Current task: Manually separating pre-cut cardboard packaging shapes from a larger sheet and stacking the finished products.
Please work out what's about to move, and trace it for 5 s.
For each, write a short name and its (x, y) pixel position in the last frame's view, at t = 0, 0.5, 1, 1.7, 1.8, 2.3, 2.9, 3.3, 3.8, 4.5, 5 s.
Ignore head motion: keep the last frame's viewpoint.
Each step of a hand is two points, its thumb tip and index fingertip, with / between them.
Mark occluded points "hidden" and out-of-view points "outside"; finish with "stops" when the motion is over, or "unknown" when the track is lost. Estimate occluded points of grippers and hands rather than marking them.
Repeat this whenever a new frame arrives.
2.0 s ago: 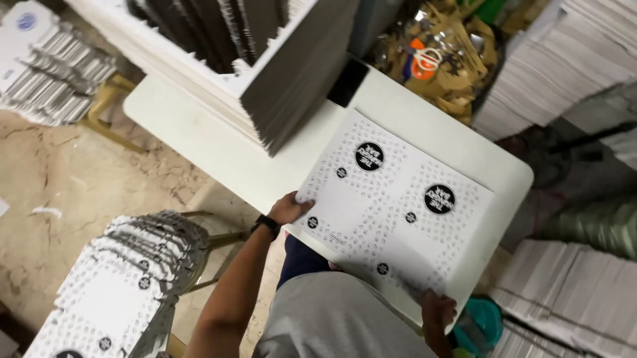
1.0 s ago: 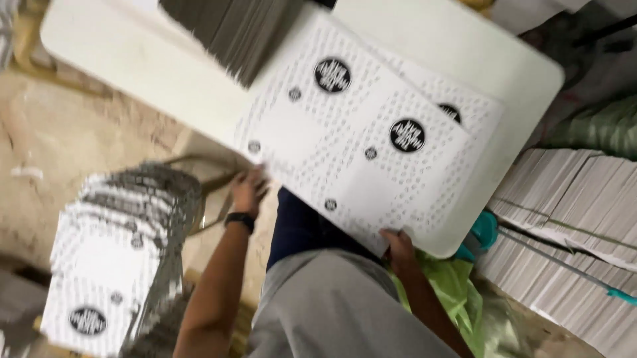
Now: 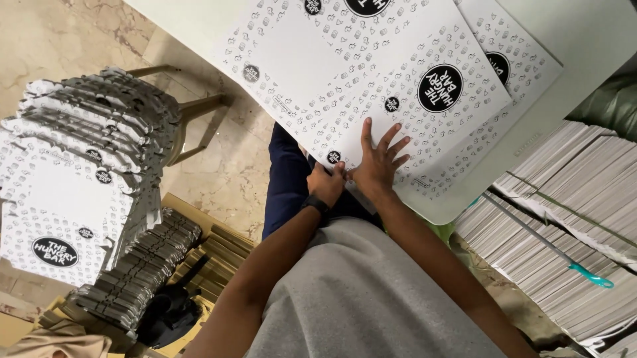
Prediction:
printed cardboard sheet bundle: (363, 72) (352, 75) (358, 68) (380, 70) (381, 70) (366, 63) (382, 53) (363, 61) (373, 69) (369, 79) (366, 66)
left hand: (340, 163)/(329, 169) (334, 180)/(326, 180) (367, 187)/(359, 186) (359, 189)/(406, 166) (359, 186)/(407, 166) (360, 173)/(404, 163) (382, 167)/(418, 165) (362, 183)/(400, 161) (448, 117)/(443, 58) (448, 118)/(442, 55) (411, 144)/(432, 86)
right hand: (347, 171)/(369, 120) (369, 149)/(364, 118) (378, 202)/(366, 203) (369, 200)/(342, 202) (367, 199)/(341, 201) (336, 191)/(336, 192) (341, 183)/(336, 191) (385, 183)/(395, 186) (468, 111)/(467, 120) (449, 124)/(445, 131) (455, 127)/(433, 142)

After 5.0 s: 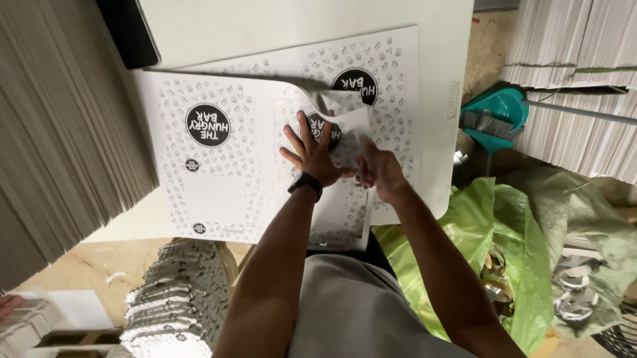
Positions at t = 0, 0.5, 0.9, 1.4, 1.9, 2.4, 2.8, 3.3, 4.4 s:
printed cardboard sheet bundle: (259, 161) (261, 159) (255, 162) (263, 170) (265, 164) (224, 185) (224, 175) (215, 232) (259, 175)
left hand: (352, 175)/(329, 119) (346, 182)/(342, 124) (352, 175)/(341, 134) (337, 181)/(334, 143) (295, 110)/(284, 80) (270, 171)/(267, 179) (254, 169)/(249, 173) (215, 229)/(211, 227) (236, 234)/(242, 225)
right hand: (371, 140)/(362, 168) (387, 125)/(362, 149) (357, 150)/(343, 181) (363, 154)/(366, 154) (384, 135)/(386, 132) (288, 162)/(298, 176) (284, 178)/(293, 188) (283, 169)/(294, 180) (267, 229)/(285, 234)

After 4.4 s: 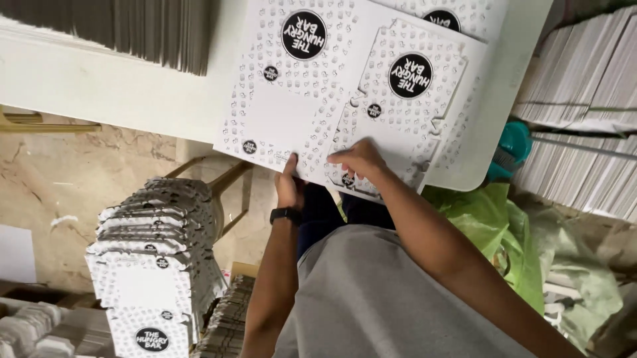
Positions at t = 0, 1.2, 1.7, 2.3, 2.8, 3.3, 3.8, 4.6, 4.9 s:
printed cardboard sheet bundle: (338, 97) (334, 98) (336, 95) (339, 91) (342, 86) (347, 83) (344, 127) (323, 137) (323, 137)
die-cut printed box blanks: (396, 111) (400, 106) (402, 106) (392, 108) (386, 104) (495, 171) (519, 124) (159, 290) (149, 300)
left hand: (295, 151)/(295, 151) (335, 186)/(326, 188) (313, 162)/(319, 191) (319, 166)/(322, 181) (324, 167)/(330, 174) (331, 167)/(339, 170) (338, 224)/(339, 188) (165, 318)/(197, 294) (245, 267)/(250, 267)
right hand: (328, 156)/(342, 167) (328, 173)/(348, 181) (338, 173)/(351, 175) (455, 165)/(452, 170) (412, 180)/(402, 181) (532, 217)/(533, 222) (450, 190)/(484, 155) (252, 241)/(263, 228) (379, 212)/(389, 202)

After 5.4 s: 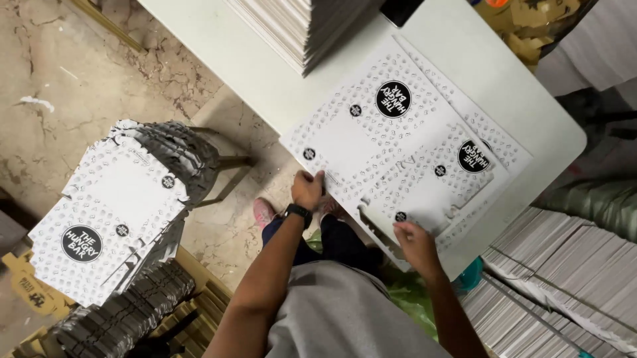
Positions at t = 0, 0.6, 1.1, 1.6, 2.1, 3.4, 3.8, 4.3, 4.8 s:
printed cardboard sheet bundle: (390, 159) (410, 151) (408, 137) (416, 137) (418, 131) (414, 129) (418, 127) (423, 133) (429, 131)
left hand: (321, 171)/(312, 179) (329, 183)/(318, 189) (335, 191)/(325, 191) (310, 154)/(299, 141) (323, 142)/(316, 140) (311, 181)/(299, 185) (305, 173)/(290, 176) (313, 167)/(301, 180) (313, 144)/(299, 139)
right hand: (394, 228)/(393, 225) (337, 188)/(353, 139) (335, 183)/(353, 135) (351, 167)/(360, 155) (317, 147)/(322, 161) (308, 164)/(322, 178) (309, 163)/(325, 171) (313, 171)/(327, 174) (317, 163)/(322, 171)

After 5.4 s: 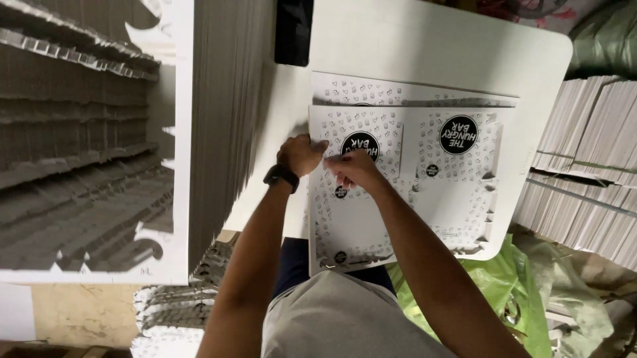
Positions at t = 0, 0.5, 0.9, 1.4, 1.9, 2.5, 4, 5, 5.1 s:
printed cardboard sheet bundle: (406, 184) (405, 178) (408, 171) (405, 177) (406, 178) (408, 179) (435, 181) (384, 180) (387, 178)
left hand: (330, 145)/(317, 151) (333, 143)/(319, 154) (364, 161)/(339, 143) (322, 157)/(328, 173) (319, 150)/(319, 180) (324, 165)/(309, 147) (398, 213)/(388, 165) (390, 257)/(386, 201) (385, 254)/(386, 199)
right hand: (326, 164)/(334, 174) (321, 154)/(331, 166) (326, 158)/(333, 171) (314, 186)/(330, 188) (321, 191)/(331, 200) (326, 193)/(327, 198) (436, 165)/(416, 197) (399, 249)/(376, 256) (399, 247)/(375, 257)

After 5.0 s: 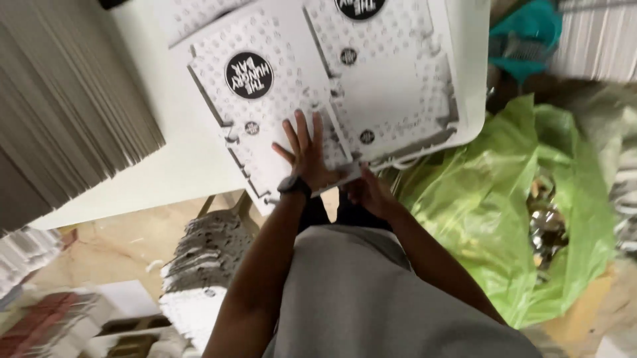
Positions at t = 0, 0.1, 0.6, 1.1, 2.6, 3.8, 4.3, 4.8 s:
left hand: (347, 177)/(316, 114) (341, 175)/(314, 113) (334, 173)/(314, 113) (339, 176)/(310, 117) (223, 149)/(222, 124) (231, 146)/(224, 124) (230, 150)/(224, 120) (214, 141)/(214, 119)
right hand: (366, 163)/(347, 179) (364, 161)/(343, 180) (358, 161)/(354, 184) (342, 164)/(355, 186) (431, 79)/(440, 77) (429, 67)/(423, 33) (435, 64)/(425, 30) (434, 64)/(421, 34)

